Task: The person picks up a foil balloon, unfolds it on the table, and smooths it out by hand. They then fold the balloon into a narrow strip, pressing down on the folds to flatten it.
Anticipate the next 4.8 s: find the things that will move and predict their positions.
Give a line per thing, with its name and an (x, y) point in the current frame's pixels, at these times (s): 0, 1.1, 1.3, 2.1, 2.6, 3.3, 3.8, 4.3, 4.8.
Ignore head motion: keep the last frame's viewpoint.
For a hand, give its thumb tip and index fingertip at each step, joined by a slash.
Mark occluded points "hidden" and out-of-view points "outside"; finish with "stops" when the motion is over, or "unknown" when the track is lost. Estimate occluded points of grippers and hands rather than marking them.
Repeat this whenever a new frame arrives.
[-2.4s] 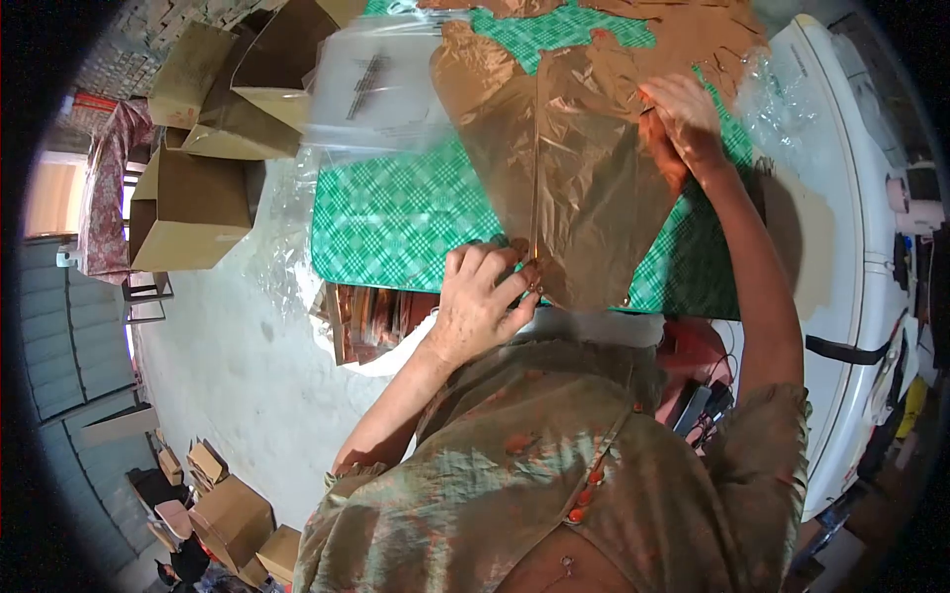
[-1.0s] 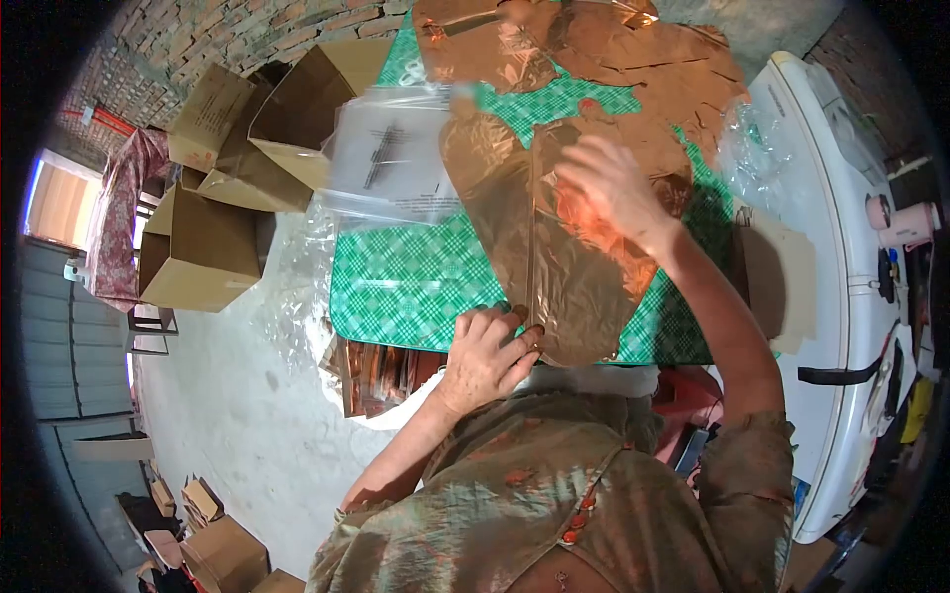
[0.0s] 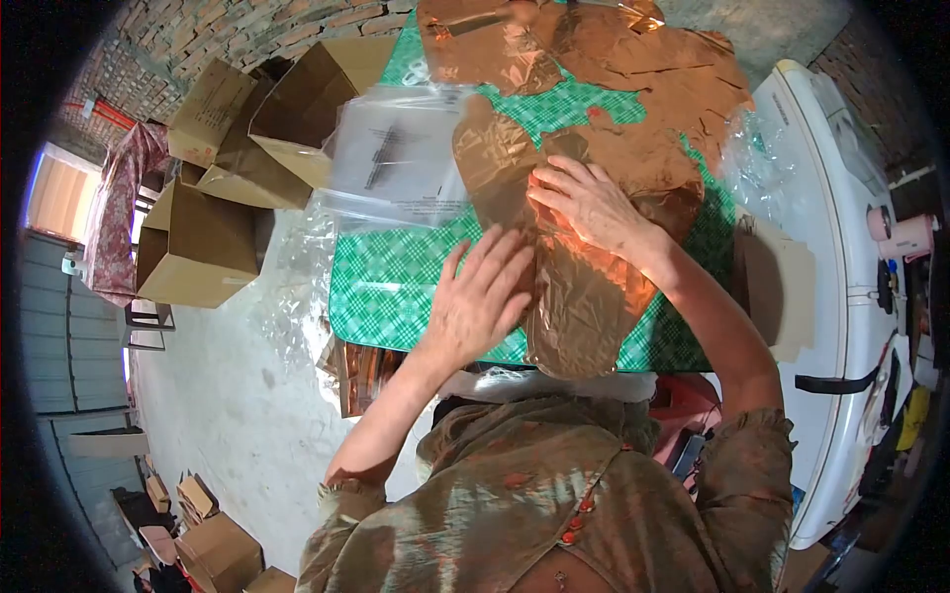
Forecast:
left hand: (527, 297)/(526, 248) (535, 258)/(540, 217) (534, 261)/(540, 218) (534, 259)/(546, 225) (536, 259)/(544, 221) (533, 279)/(540, 238) (532, 281)/(537, 240) unknown
right hand: (564, 207)/(537, 190) (572, 248)/(571, 198) (566, 253)/(565, 203) (568, 247)/(561, 195) (626, 322)/(640, 274) (565, 397)/(559, 368) (564, 387)/(560, 368) (558, 387)/(552, 369) (554, 387)/(550, 365)

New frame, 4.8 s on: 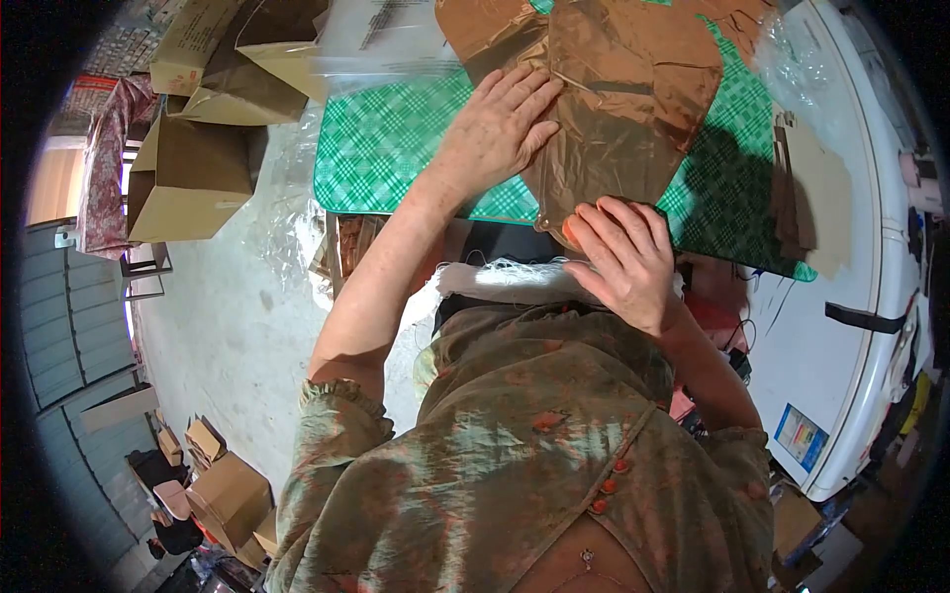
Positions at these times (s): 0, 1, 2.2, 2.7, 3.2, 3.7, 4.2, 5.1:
left hand: (555, 128)/(561, 82) (560, 135)/(566, 88) (559, 137)/(565, 89) (560, 138)/(566, 90) (559, 139)/(565, 90) (501, 102)/(494, 72) (316, 60)/(349, 69) (404, 56)/(399, 27)
right hand: (583, 258)/(581, 225) (581, 251)/(578, 215) (576, 254)/(562, 218) (595, 79)/(593, 31) (566, 62)/(563, 25) unknown

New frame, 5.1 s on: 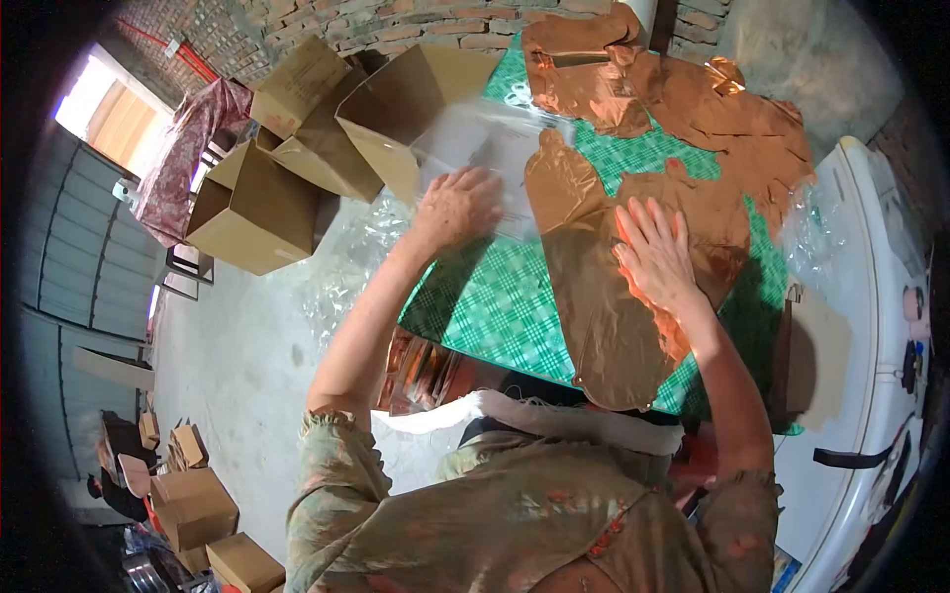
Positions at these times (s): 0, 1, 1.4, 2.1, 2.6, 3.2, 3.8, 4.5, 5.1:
left hand: (493, 211)/(494, 181) (496, 150)/(498, 138) (494, 137)/(491, 128) (477, 269)/(475, 203) (471, 231)/(481, 202) (621, 267)/(633, 237) (620, 267)/(634, 236) (621, 266)/(644, 231) (647, 223)/(659, 205)

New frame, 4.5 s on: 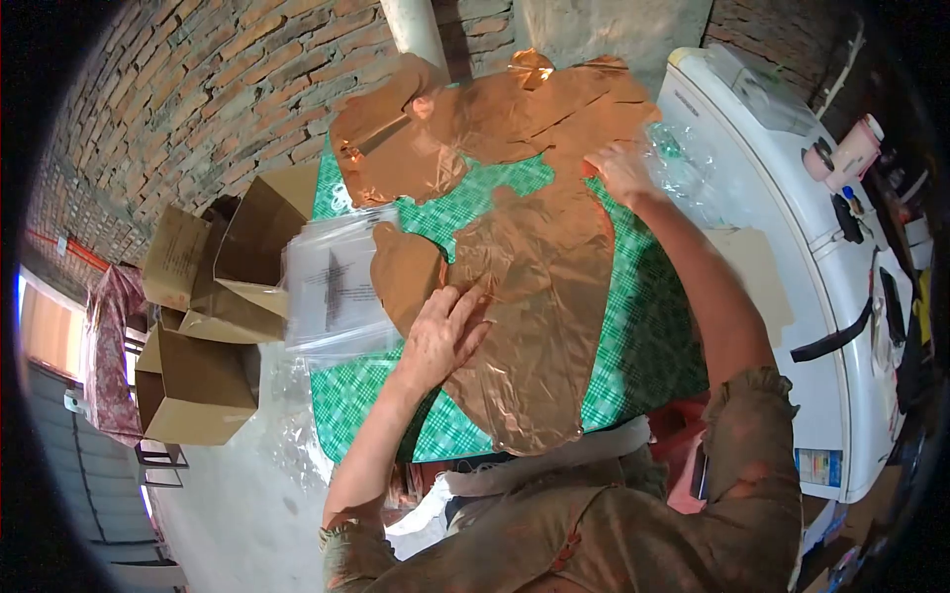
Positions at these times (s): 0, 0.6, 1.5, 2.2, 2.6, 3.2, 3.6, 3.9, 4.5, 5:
copper foil balloon: (591, 116) (584, 118) (590, 125) (588, 118) (580, 117) (445, 131) (448, 111) (431, 117) (451, 311) (524, 335)
left hand: (482, 327)/(484, 287) (479, 281)/(482, 257) (582, 142)/(569, 132) (572, 113)/(573, 120) (574, 99)/(578, 103) outside outside unknown
right hand: (600, 169)/(589, 161) (594, 156)/(593, 154) (596, 122)/(593, 121) (598, 155)/(594, 143) (592, 143)/(592, 144) (600, 115)/(593, 109) (547, 99)/(539, 107) (556, 181)/(505, 171) (562, 220)/(548, 223) (531, 215)/(546, 219)

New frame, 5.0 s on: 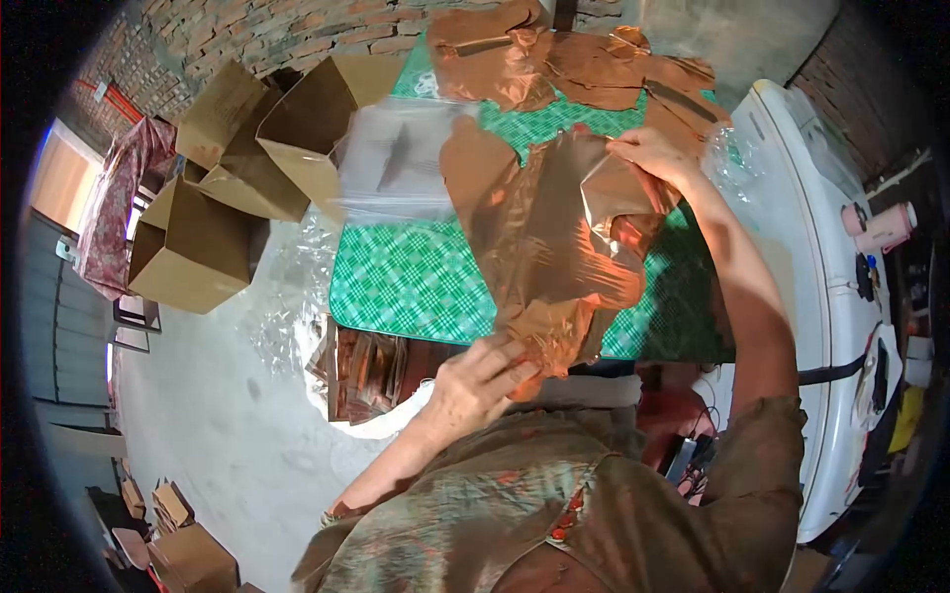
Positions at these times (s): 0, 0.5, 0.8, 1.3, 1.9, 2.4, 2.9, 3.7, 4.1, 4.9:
left hand: (508, 389)/(533, 362) (532, 384)/(555, 355) (532, 388)/(556, 356) (538, 358)/(545, 313) (537, 329)/(543, 296) (537, 329)/(541, 296) (499, 348)/(497, 317) (510, 361)/(506, 337) stops
right hand: (609, 149)/(618, 159) (584, 141)/(585, 135) (581, 139)/(582, 133) (578, 142)/(581, 138) (579, 144)/(582, 138) (549, 209)/(546, 179) (566, 307)/(557, 263) (567, 369)/(554, 341) stops

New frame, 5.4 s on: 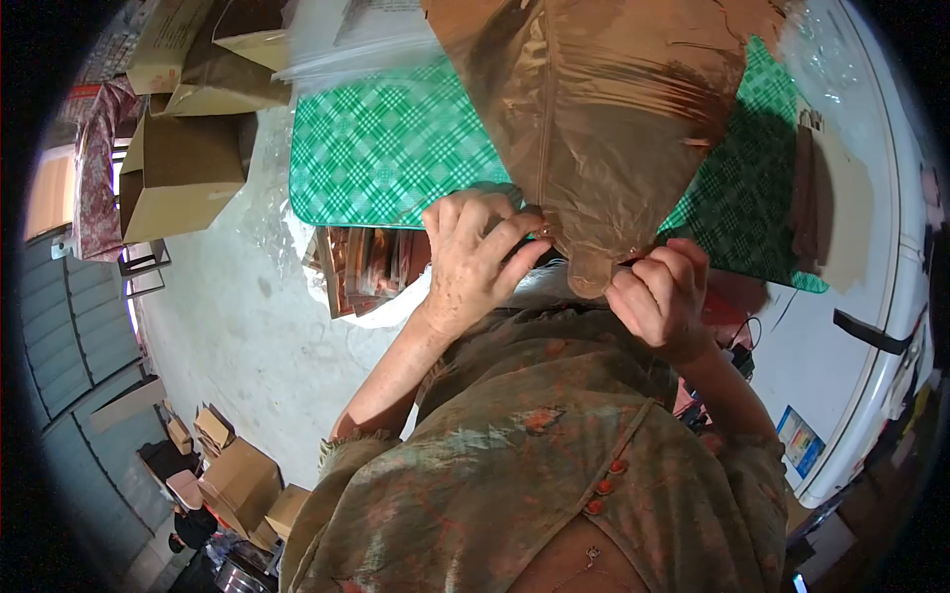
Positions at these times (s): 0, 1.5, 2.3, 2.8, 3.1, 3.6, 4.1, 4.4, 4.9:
copper foil balloon with side lobe: (493, 52) (493, 52) (493, 52) (493, 52) (493, 52) (493, 52) (493, 52) (493, 52) (490, 32)
left hand: (541, 249)/(534, 226) (539, 251)/(536, 222) (535, 245)/(533, 219) (535, 244)/(541, 216) (535, 243)/(543, 220) (537, 246)/(543, 222) (496, 137)/(461, 85) (464, 68)/(433, 50) (512, 28)/(446, 2)
right hand: (612, 283)/(618, 274) (611, 275)/(617, 273) (577, 274)/(574, 250) (570, 278)/(567, 250) (615, 227)/(616, 147) (586, 84)/(595, 21) (586, 89)/(594, 29) stops

